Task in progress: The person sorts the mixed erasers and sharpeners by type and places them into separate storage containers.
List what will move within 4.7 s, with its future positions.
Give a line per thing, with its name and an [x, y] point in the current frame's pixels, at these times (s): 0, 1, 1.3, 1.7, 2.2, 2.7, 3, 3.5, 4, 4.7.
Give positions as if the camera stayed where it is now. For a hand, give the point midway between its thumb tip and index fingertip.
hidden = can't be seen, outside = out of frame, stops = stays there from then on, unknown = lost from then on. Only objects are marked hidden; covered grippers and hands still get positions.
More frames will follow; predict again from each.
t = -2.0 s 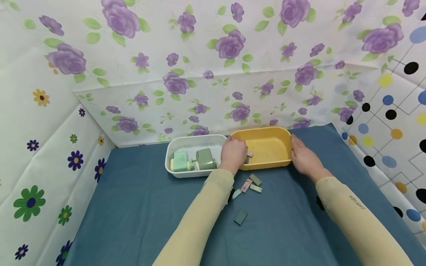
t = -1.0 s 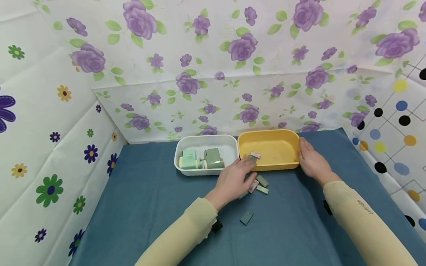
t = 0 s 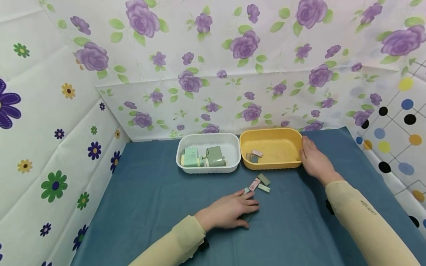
dark teal eraser: [248, 217] [249, 215] [250, 215] [250, 211] [251, 210] [253, 189] [254, 178] [255, 165] [258, 156] [264, 157]
left hand: [251, 215] [250, 217] [252, 214] [252, 210] [253, 207] [254, 186] [256, 174] [257, 162] [258, 155] [265, 157]

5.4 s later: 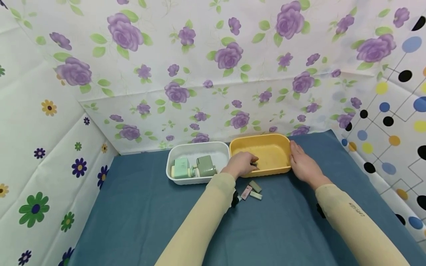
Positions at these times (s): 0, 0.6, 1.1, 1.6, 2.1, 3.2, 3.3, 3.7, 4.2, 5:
left hand: [255, 163] [254, 161] [253, 161] [251, 163] [246, 166] [233, 201] [234, 201] [235, 200] [235, 198] [238, 196]

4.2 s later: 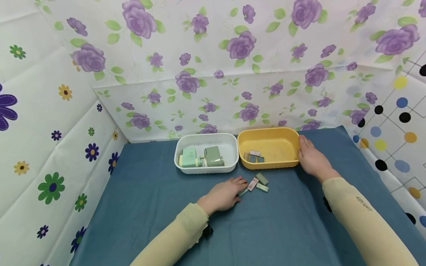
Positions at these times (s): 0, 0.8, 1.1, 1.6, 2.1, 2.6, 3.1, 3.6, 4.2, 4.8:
light blue eraser: [243, 191] [246, 188] [252, 175] [252, 151] [250, 146] hidden hidden hidden [253, 147] [250, 147]
left hand: [242, 190] [245, 188] [251, 174] [251, 152] [248, 147] [244, 147] [244, 144] [245, 143] [245, 143] [245, 139]

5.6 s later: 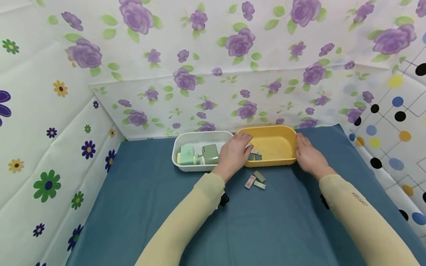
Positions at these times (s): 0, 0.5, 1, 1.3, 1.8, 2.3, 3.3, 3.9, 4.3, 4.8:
left hand: [249, 141] [238, 157] [236, 170] [241, 175] [250, 183] [251, 179] [248, 187] [246, 185] [244, 191] [248, 187]

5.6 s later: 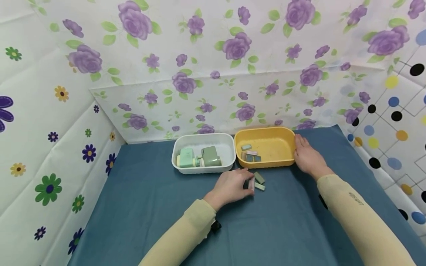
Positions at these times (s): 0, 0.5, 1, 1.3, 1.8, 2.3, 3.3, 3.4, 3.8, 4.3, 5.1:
pink eraser: [252, 184] [251, 182] [251, 181] [251, 180] [255, 174] [258, 172] [261, 149] [261, 149] [263, 151] [267, 153] [269, 155]
left hand: [251, 184] [250, 181] [251, 180] [251, 179] [255, 174] [258, 171] [259, 152] [258, 151] [261, 154] [264, 157] [267, 158]

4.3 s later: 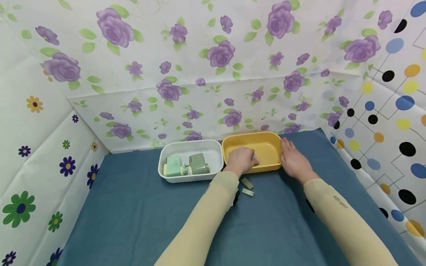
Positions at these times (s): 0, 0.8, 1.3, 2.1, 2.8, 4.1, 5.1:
left hand: [252, 161] [254, 163] [253, 161] [251, 160] [248, 159] [250, 183] [244, 192]

